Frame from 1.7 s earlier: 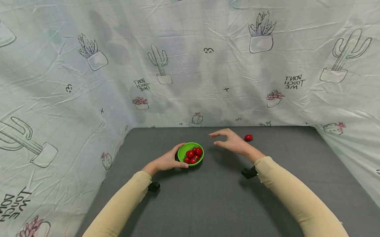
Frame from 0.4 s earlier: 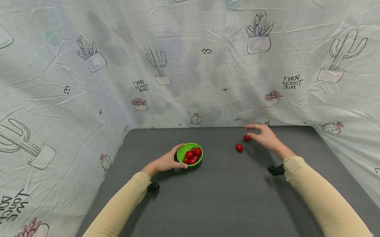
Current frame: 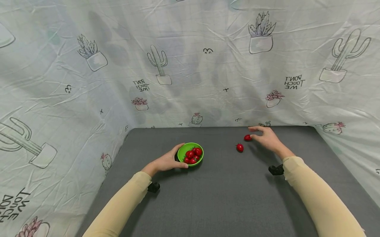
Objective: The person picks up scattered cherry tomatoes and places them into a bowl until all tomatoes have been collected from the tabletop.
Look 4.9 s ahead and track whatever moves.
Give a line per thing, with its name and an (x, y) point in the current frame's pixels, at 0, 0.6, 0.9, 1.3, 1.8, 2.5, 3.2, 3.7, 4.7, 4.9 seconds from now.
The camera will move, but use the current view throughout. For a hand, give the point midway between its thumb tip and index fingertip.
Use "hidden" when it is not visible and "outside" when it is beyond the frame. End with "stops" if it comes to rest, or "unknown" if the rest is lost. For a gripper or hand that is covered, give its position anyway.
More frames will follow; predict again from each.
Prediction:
red cherry tomato: (248, 138) (248, 138) (248, 138) (248, 138) (246, 139) (246, 140) (240, 134) (225, 135) (200, 138) (197, 139)
right hand: (249, 132) (248, 134) (249, 135) (248, 136) (247, 138) (246, 139) (239, 134) (225, 135) (199, 138) (196, 139)

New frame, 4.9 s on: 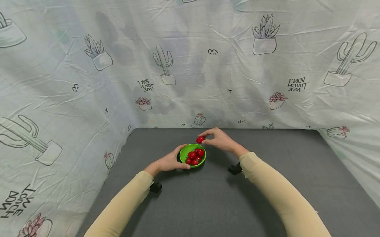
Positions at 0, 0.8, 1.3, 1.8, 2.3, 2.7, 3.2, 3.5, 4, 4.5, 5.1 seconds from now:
red cherry tomato: (200, 140) (193, 144) (186, 149) stops
right hand: (198, 140) (191, 145) (191, 141) (197, 139) (211, 136) (223, 136) (234, 135) (239, 137) (243, 140) (243, 147) (241, 150)

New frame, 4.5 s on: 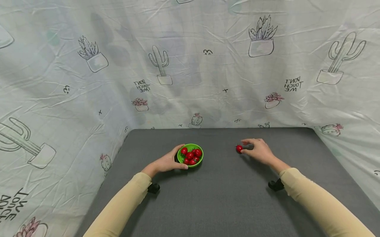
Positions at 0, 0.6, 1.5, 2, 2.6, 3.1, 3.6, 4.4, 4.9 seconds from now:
red cherry tomato: (239, 149) (240, 149) (238, 149) (238, 147) (230, 140) (220, 136) (210, 135) (197, 137) (193, 140)
right hand: (241, 147) (238, 150) (237, 150) (236, 147) (228, 140) (218, 136) (207, 135) (195, 137) (190, 140)

